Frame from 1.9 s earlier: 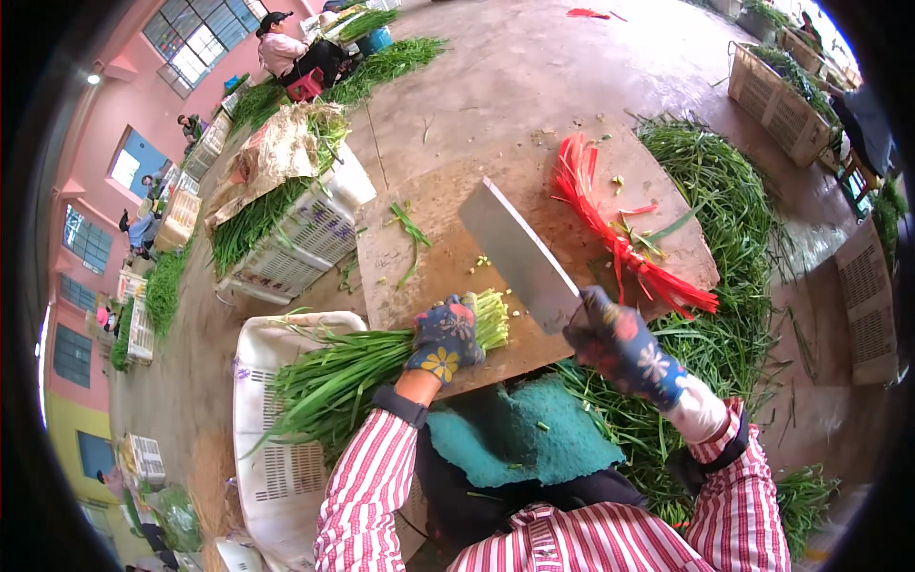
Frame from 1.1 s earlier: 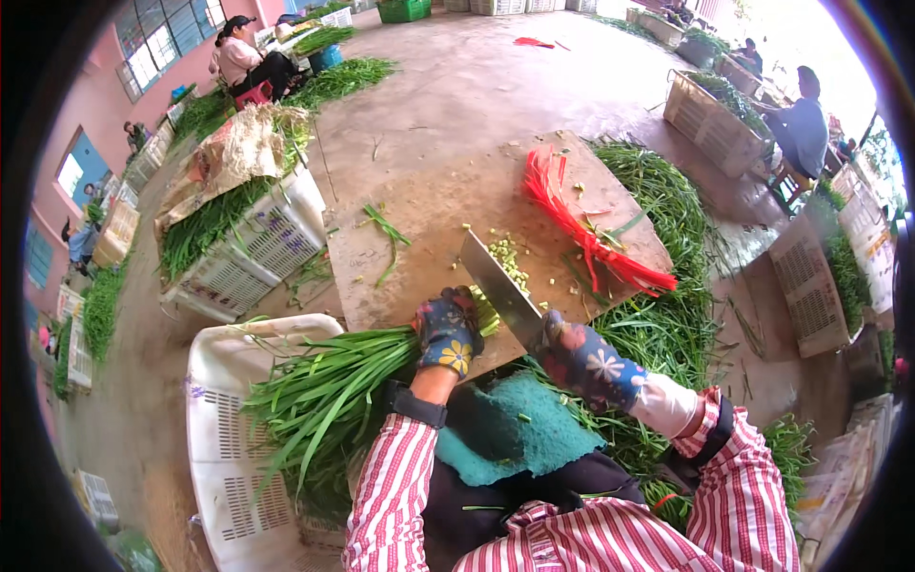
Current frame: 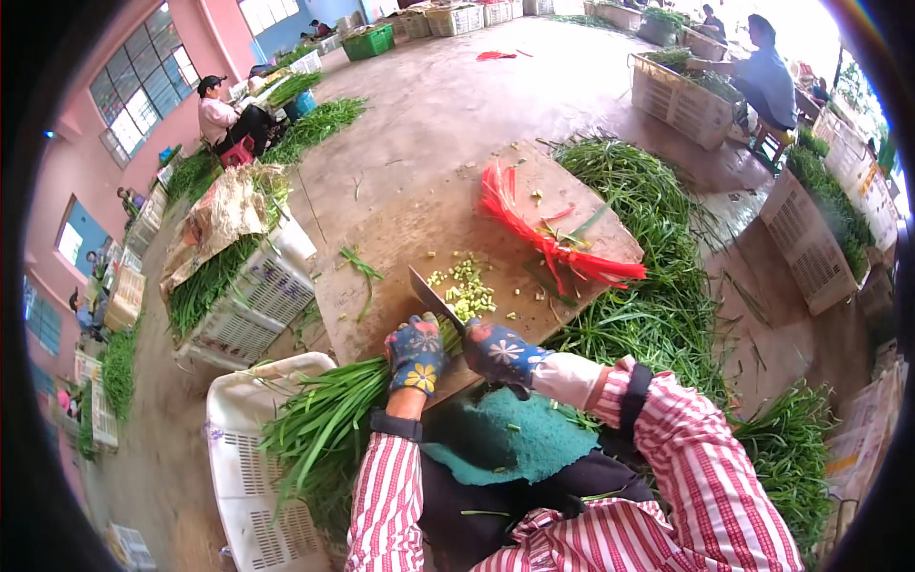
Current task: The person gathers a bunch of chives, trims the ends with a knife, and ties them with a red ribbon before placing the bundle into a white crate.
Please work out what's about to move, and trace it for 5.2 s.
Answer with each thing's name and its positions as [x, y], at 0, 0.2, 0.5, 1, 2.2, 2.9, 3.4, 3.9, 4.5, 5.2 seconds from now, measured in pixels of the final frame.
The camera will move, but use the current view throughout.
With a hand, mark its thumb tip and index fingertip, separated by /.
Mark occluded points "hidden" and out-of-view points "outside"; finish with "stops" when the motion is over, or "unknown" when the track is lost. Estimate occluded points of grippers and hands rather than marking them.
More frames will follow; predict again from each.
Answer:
steel cleaver: [443, 307] [443, 293] [479, 296] [485, 262] [501, 271] stops
tied chive bundle: [360, 389] [358, 388] [357, 389] [336, 395] [381, 446] [709, 346] [804, 375] [775, 444] [782, 428] [782, 428]
pile of chive trimmings: [466, 289] [466, 289] [482, 263] [513, 307] stops
left hand: [435, 341]/[427, 326] [440, 344]/[429, 325] [449, 360]/[430, 331] [429, 358]/[399, 321] [392, 393]/[325, 334] [542, 333]/[494, 264] [514, 386]/[481, 350] [524, 393]/[497, 353] [519, 410]/[491, 373] [459, 437]/[419, 397]
right hand: [475, 356]/[479, 347] [472, 337]/[478, 337] [506, 319]/[509, 321] [524, 279]/[524, 272] [615, 492]/[514, 441] [767, 358]/[764, 306] [800, 376]/[800, 370] [767, 463]/[768, 456] [788, 431]/[794, 423] [785, 357]/[790, 343]

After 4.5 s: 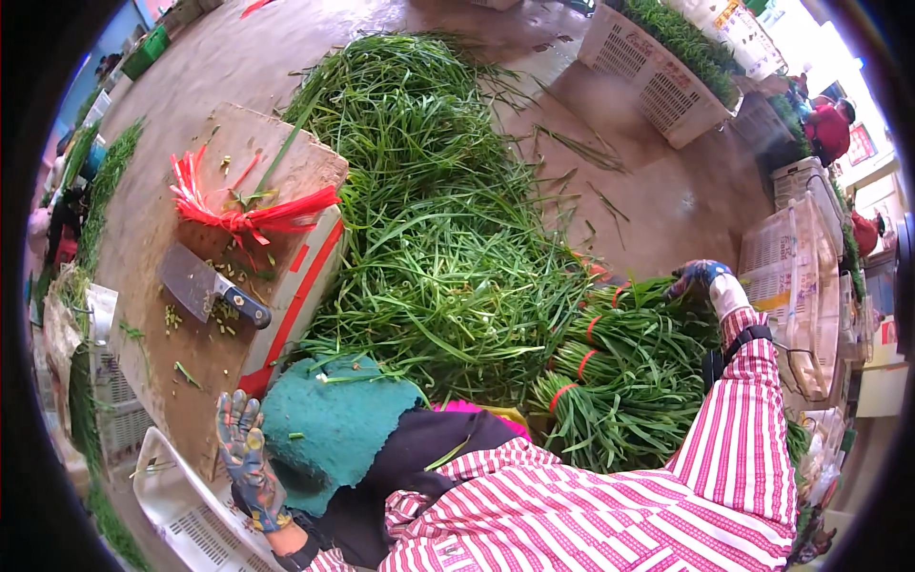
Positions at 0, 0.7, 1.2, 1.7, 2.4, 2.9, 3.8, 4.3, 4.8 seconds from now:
single red ribbon: hidden hidden hidden hidden hidden [316, 227] [240, 343] [195, 452] [195, 468]
left hand: [248, 433]/[227, 395] [226, 475]/[195, 445] outside [219, 558]/[202, 529] [209, 347]/[206, 305] [291, 232]/[289, 201] [196, 349]/[218, 315] [167, 466]/[178, 438] [179, 495]/[178, 468]
right hand: [676, 296]/[683, 281] [630, 216]/[634, 195] [395, 326]/[376, 309] [333, 246]/[335, 244] [365, 203]/[373, 209] [350, 223]/[353, 237] [354, 309]/[360, 324] [305, 379]/[319, 388] [229, 451]/[232, 441]

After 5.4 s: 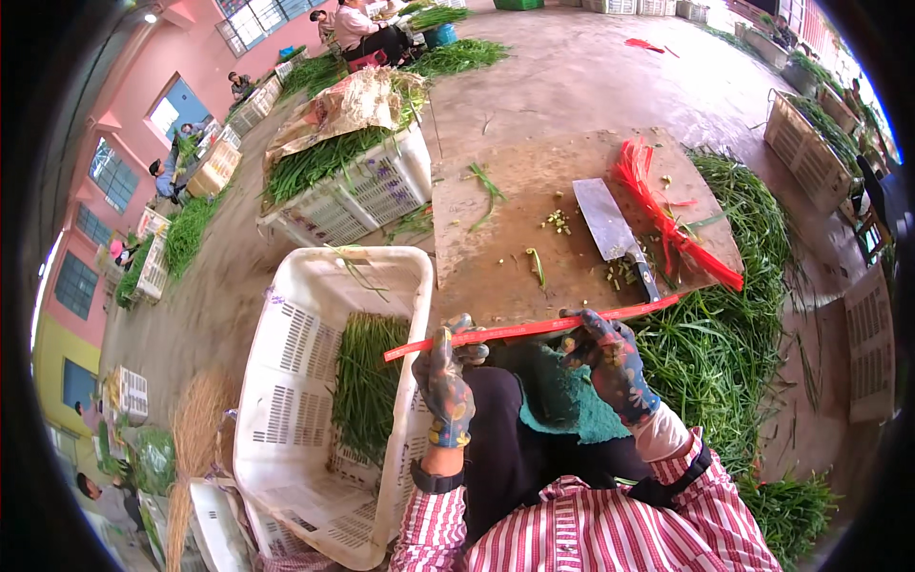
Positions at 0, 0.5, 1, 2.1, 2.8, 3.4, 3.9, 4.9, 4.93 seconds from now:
steel cleaver: [610, 229] [610, 229] [610, 229] [563, 224] [625, 195] [636, 174] stops
single red ribbon: [529, 329] [519, 327] [524, 321] [429, 272] [464, 252] [489, 253] [532, 248] [559, 243] [565, 244]
pile of chive trimmings: [620, 270] [620, 270] [620, 270] [604, 224] [610, 236] [610, 236] [624, 253] hidden hidden
left hand: [438, 332]/[459, 322] [429, 332]/[447, 319] [455, 323]/[450, 327] [381, 276]/[386, 282] [407, 259]/[410, 262] [436, 247]/[435, 255] [475, 235]/[476, 244] [512, 273]/[503, 248] [536, 269]/[529, 239]
right hand: [598, 316]/[569, 319] [627, 305]/[595, 302] [606, 297]/[604, 293] [610, 259]/[607, 259] [656, 242]/[654, 214] [656, 202]/[658, 185] [646, 250]/[626, 224] [609, 201]/[623, 204] [610, 202]/[627, 204]

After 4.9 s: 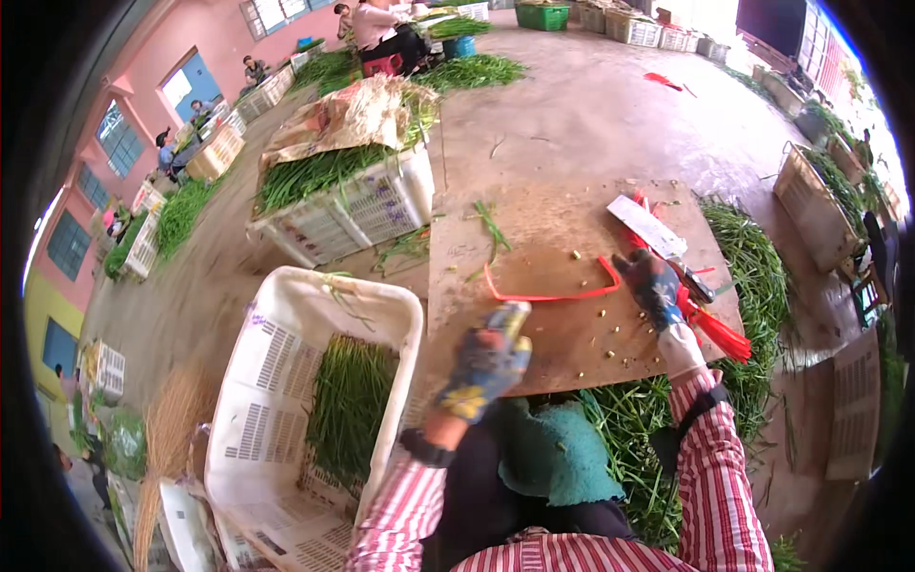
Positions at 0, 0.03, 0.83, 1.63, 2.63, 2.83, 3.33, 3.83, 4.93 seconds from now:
single red ribbon: [555, 297] [561, 298] [566, 307] [561, 308] [543, 266] stops
loose bunch of chives: [350, 408] [350, 408] [350, 408] [350, 408] [350, 408] [350, 408] [361, 396] [385, 405] [388, 416]
left hand: [503, 340]/[497, 310] [530, 337]/[526, 303] [582, 338]/[582, 296] [588, 346]/[597, 306] [290, 409]/[280, 390] [337, 397]/[306, 383] [352, 391]/[327, 382] [385, 413]/[372, 398] [365, 403]/[354, 400]
right hand: [615, 264]/[629, 266] [616, 265]/[632, 267] [636, 302]/[638, 298] [621, 300]/[628, 295] [633, 276]/[634, 272] [667, 286]/[668, 280] [711, 317]/[712, 309] [706, 323]/[707, 315] [721, 338]/[720, 328]

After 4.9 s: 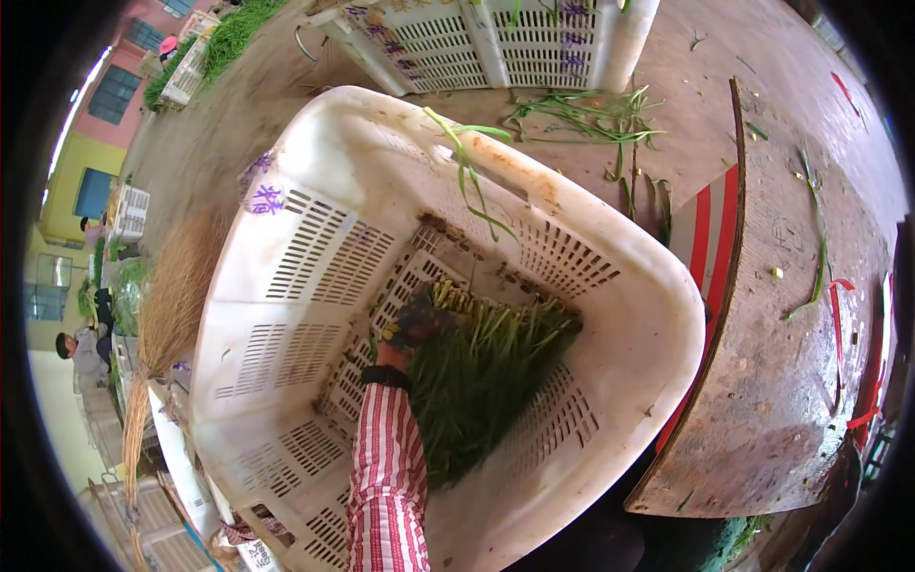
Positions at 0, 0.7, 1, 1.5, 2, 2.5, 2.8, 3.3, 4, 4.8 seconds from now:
loose bunch of chives: [475, 375] [471, 385] [433, 413] [414, 437] [434, 442] [333, 450] [197, 465] outside hidden hidden
left hand: [440, 334]/[422, 316] [427, 336]/[434, 315] [402, 359]/[398, 324] [417, 380]/[413, 346] [434, 396]/[423, 362] [278, 390]/[274, 349] [146, 420]/[138, 401] outside unknown
right hand: [842, 477]/[847, 466] [726, 525]/[748, 492] [461, 447]/[448, 406] [456, 423]/[465, 412] [479, 395]/[485, 387] [491, 384]/[505, 376] [478, 396]/[497, 385] outside/[357, 571] unknown

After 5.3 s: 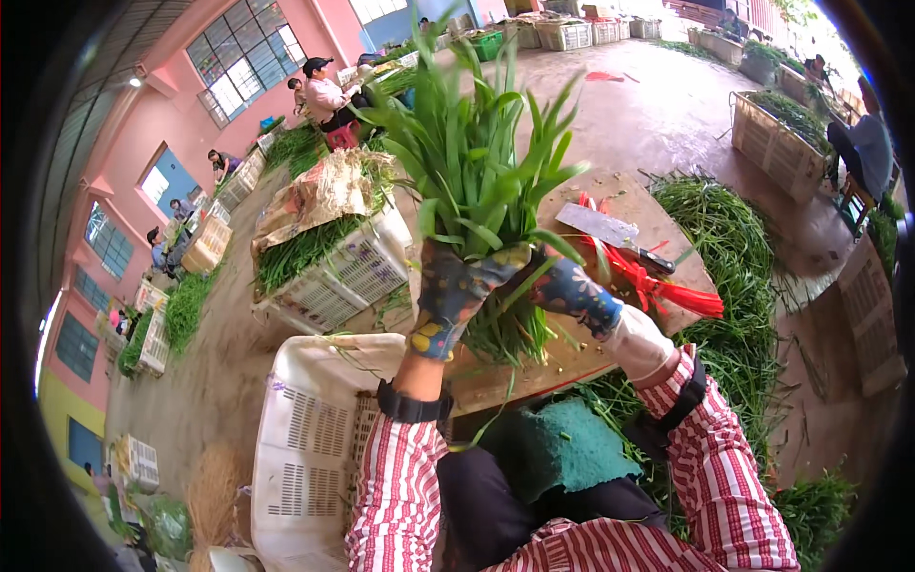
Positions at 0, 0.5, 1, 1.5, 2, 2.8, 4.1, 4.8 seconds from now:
loose bunch of chives: [483, 229] [473, 242] [463, 259] [523, 325] [594, 366] [606, 357] [580, 327] [532, 314]
left hand: [450, 239]/[474, 218] [464, 242]/[467, 220] [425, 277]/[432, 255] [407, 262]/[427, 243] [464, 362]/[503, 341] [452, 314]/[488, 292] [488, 254]/[495, 228] [417, 243]/[427, 231]
right hand: [502, 294]/[493, 271] [493, 298]/[480, 263] [504, 300]/[478, 276] [697, 293]/[680, 264] [708, 393]/[691, 368] [683, 400]/[676, 377] [646, 411]/[648, 420] [690, 447]/[696, 442]

